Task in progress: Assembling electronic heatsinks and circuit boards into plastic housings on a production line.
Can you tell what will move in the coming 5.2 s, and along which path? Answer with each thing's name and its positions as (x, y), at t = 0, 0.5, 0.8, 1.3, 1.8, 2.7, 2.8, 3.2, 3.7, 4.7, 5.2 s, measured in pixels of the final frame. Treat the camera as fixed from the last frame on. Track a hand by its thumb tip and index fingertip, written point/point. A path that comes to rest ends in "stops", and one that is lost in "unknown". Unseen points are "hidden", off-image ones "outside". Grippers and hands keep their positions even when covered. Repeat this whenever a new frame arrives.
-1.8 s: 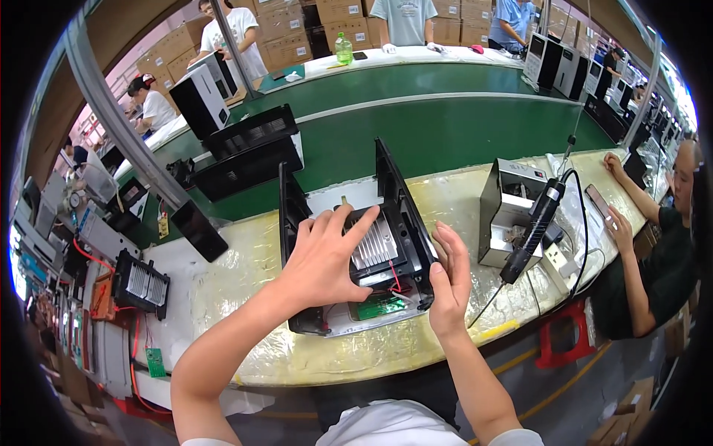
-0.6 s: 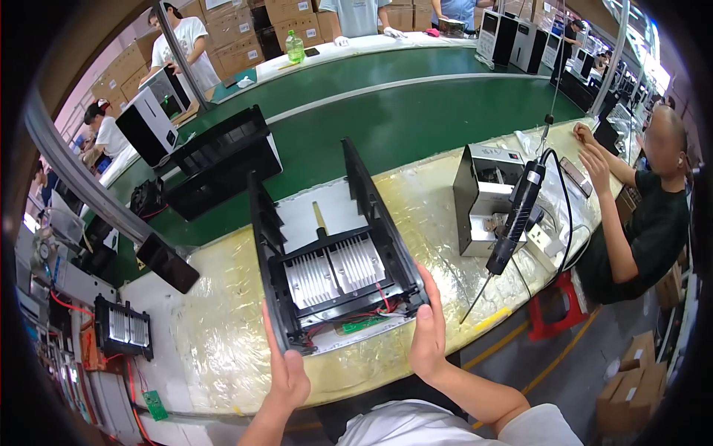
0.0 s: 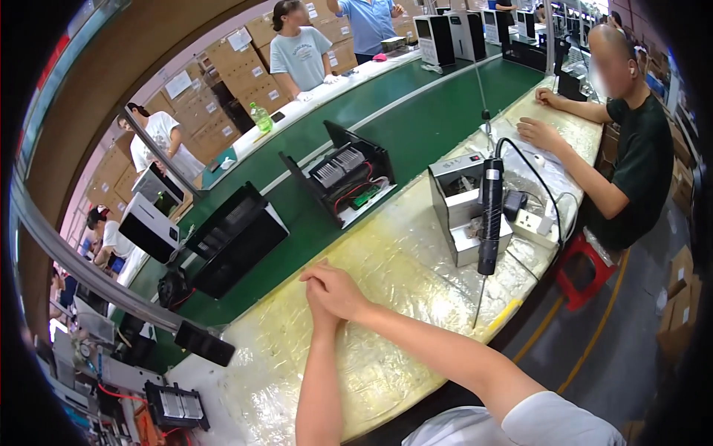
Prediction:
left hand: (335, 278)/(329, 269) (347, 291)/(341, 282) (348, 293)/(342, 284) (351, 298)/(345, 287) (350, 300)/(344, 288) (365, 287)/(354, 277) (356, 288)/(346, 279) (358, 287)/(347, 276) (358, 286)/(347, 278) (360, 281)/(350, 271) (354, 281)/(342, 274)
right hand: (309, 281)/(301, 272) (319, 286)/(310, 284) (320, 288)/(311, 287) (321, 289)/(312, 290) (315, 293)/(308, 292) (337, 277)/(331, 276) (330, 281)/(324, 280) (331, 280)/(326, 280) (332, 281)/(326, 280) (338, 278)/(333, 277) unknown

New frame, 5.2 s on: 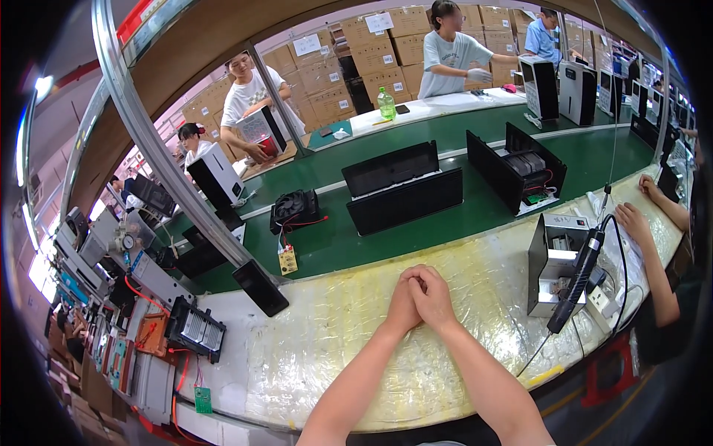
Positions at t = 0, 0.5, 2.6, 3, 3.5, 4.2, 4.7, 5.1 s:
black and white plastic housing: (402, 187) (402, 187) (430, 309) (435, 315) (433, 311) (429, 305) stops
finned heatsink module in black frame: (295, 210) (295, 210) (295, 210) (346, 196) (341, 198) (284, 133) (449, 172) (516, 151)
small green circuit board: (287, 260) (287, 260) (287, 260) (287, 260) (287, 260) (311, 288) (427, 360) (438, 325)
left hand: (433, 289)/(424, 277) (443, 298)/(438, 279) (343, 255)/(345, 269) (353, 206)/(326, 198) (336, 203)/(307, 200) (225, 155)/(266, 138) (325, 200)/(383, 189) (437, 337)/(409, 331)

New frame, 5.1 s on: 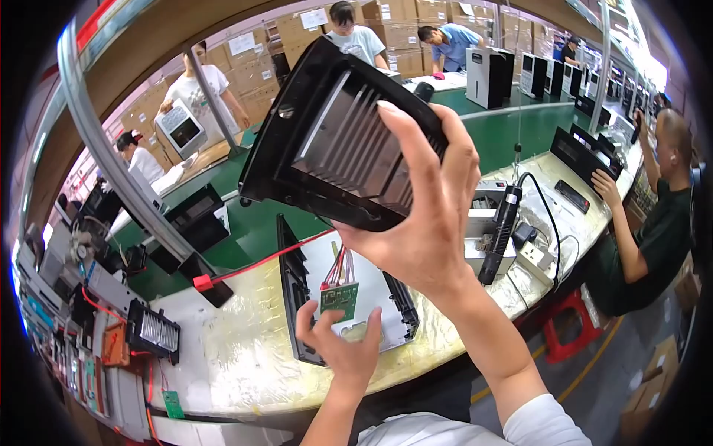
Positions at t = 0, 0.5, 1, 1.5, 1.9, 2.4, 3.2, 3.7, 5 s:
finned heatsink module in black frame: (345, 139) (333, 254) (341, 259) (343, 265) stops
small green circuit board: (339, 302) (367, 341) (375, 340) (381, 348) (381, 350) (375, 350) (396, 348) (416, 340) (397, 337)
black electric screwdriver: (500, 234) (500, 234) (500, 234) (500, 234) (514, 229) (611, 195) (596, 177) (493, 220) (621, 202)
left hand: (363, 314)/(332, 311) (370, 358)/(360, 338) (371, 354)/(370, 333) (378, 360)/(379, 341) (381, 363)/(383, 344) (376, 364)/(377, 346) (398, 358)/(398, 340) (414, 350)/(414, 331) (392, 354)/(394, 337)
right hand: (355, 213)/(388, 111) (376, 289)/(337, 222) (343, 285)/(318, 265) (448, 240)/(451, 208) (517, 233)/(527, 214) (591, 204)/(582, 170) (582, 173)/(578, 186) (416, 264)/(431, 211) (595, 180)/(615, 137)

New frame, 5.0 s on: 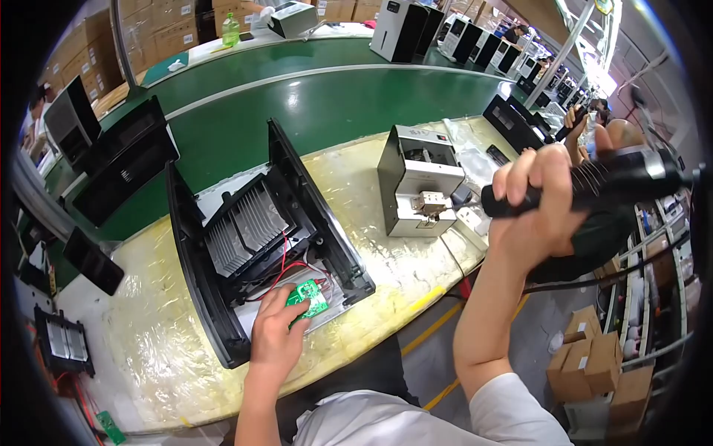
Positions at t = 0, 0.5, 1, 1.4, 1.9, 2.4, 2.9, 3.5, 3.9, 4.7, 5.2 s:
finned heatsink module in black frame: (247, 229) (247, 229) (247, 229) (247, 229) (247, 229) (247, 229) (247, 229) (247, 229) (247, 229) (247, 229) (261, 223)
small green circuit board: (305, 301) (290, 306) (312, 303) (313, 304) (322, 299) (293, 312) (280, 315) (314, 312) (304, 309) (298, 314) (298, 314)
black electric screwdriver: (585, 182) (520, 146) (470, 276) (354, 211) (343, 208) (575, 211) (485, 148) (461, 367) (406, 267) (538, 246) (467, 186)
left hand: (307, 324)/(306, 305) (285, 331)/(280, 319) (306, 332)/(305, 322) (316, 330)/(318, 318) (325, 321)/(322, 312) (281, 340)/(280, 329) (270, 346)/(268, 333) (323, 356)/(314, 335) (315, 352)/(312, 329) (297, 299)/(291, 249) (271, 268)/(247, 182)
right hand: (550, 153)/(574, 120) (479, 148)/(500, 118) (345, 264)/(366, 246) (275, 257)/(304, 179) (286, 250)/(302, 204) (536, 171)/(544, 151) (441, 161)/(460, 123) (485, 353)/(548, 216) (311, 304)/(333, 246) (521, 210)/(516, 204) (391, 242)/(415, 198)

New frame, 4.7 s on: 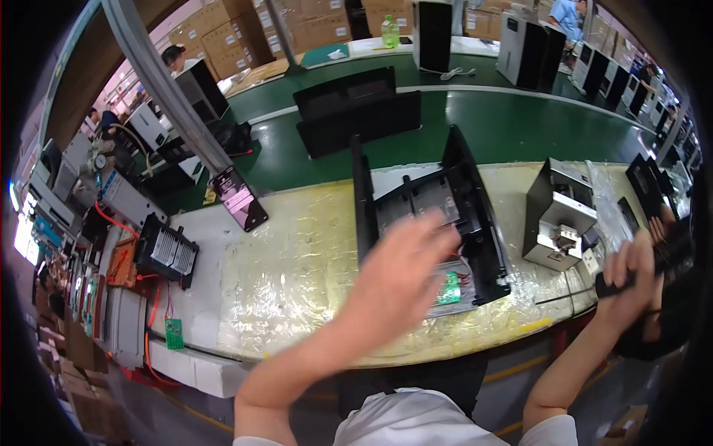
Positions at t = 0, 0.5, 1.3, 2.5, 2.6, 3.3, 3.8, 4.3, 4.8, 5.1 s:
black and white plastic housing: (429, 223) (429, 223) (435, 224) (444, 211) (471, 194) (532, 120) stops
finned heatsink module in black frame: (418, 204) (420, 204) (438, 232) (444, 223) (470, 203) (533, 113) stops
small green circuit board: (448, 288) (448, 288) (450, 290) (455, 275) (464, 252) (527, 141) stops
black and white plastic housing: (358, 111) (358, 111) (358, 111) (358, 111) (358, 111) (358, 111) (393, 123) (436, 239) (401, 252) (401, 252)
finned heatsink module in black frame: (169, 251) (169, 251) (169, 251) (169, 251) (169, 251) (169, 251) (169, 251) (169, 251) (191, 247) (148, 219)
small green circuit board: (174, 333) (174, 333) (174, 333) (174, 333) (174, 333) (174, 333) (174, 333) (174, 333) (174, 333) (215, 318)
black electric screwdriver: (646, 265) (603, 205) stops
left hand: (437, 280)/(449, 232) (413, 250)/(409, 167) (420, 281)/(442, 197) (352, 294)/(333, 228) (365, 249)/(361, 197) (479, 117)/(472, 104) (382, 143)/(385, 131) (240, 213)/(235, 186) (173, 230)/(159, 241) (95, 216)/(103, 225)
right hand: (637, 241)/(634, 236) (528, 250)/(555, 213) (488, 251)/(495, 213) (424, 324)/(470, 276) (429, 302)/(480, 262) (431, 283)/(441, 245) (459, 272)/(459, 260) (491, 251)/(476, 204) (501, 250)/(495, 208) (422, 213)/(418, 136)

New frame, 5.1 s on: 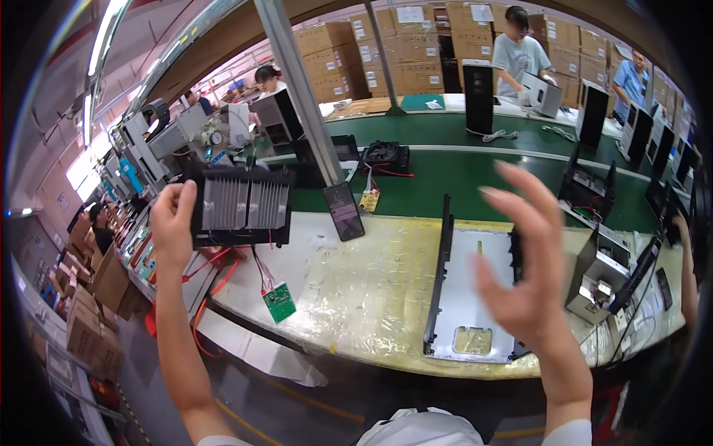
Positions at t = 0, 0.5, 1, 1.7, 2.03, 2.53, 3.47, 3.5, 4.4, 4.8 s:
finned heatsink module in black frame: (239, 205) (517, 143) (569, 165) (457, 270) (440, 277) (456, 274) stops
small green circuit board: (280, 302) (426, 265) (465, 303) (442, 352) (436, 353) (437, 372) (418, 360) (420, 361) (450, 357) (449, 353)
black electric screwdriver: (635, 277) (635, 277) (635, 277) (635, 277) (635, 277) (642, 290) (646, 251) (648, 248) (580, 288) (561, 257)
left hand: (188, 185)/(193, 195) (237, 155)/(238, 128) (476, 319)/(451, 308) (431, 366)/(444, 350) (426, 370)/(440, 354) (431, 388)/(444, 375) (414, 374)/(425, 362) (414, 375)/(425, 363) (448, 369)/(457, 356) (449, 365)/(458, 352)
right hand: (478, 259)/(486, 195) (460, 189)/(482, 110) (558, 242)/(608, 155) (472, 307)/(438, 259) (449, 298)/(418, 259) (646, 283)/(662, 280) (621, 252)/(643, 213) (619, 254)/(641, 212) (509, 293)/(534, 275) (487, 284)/(527, 248)

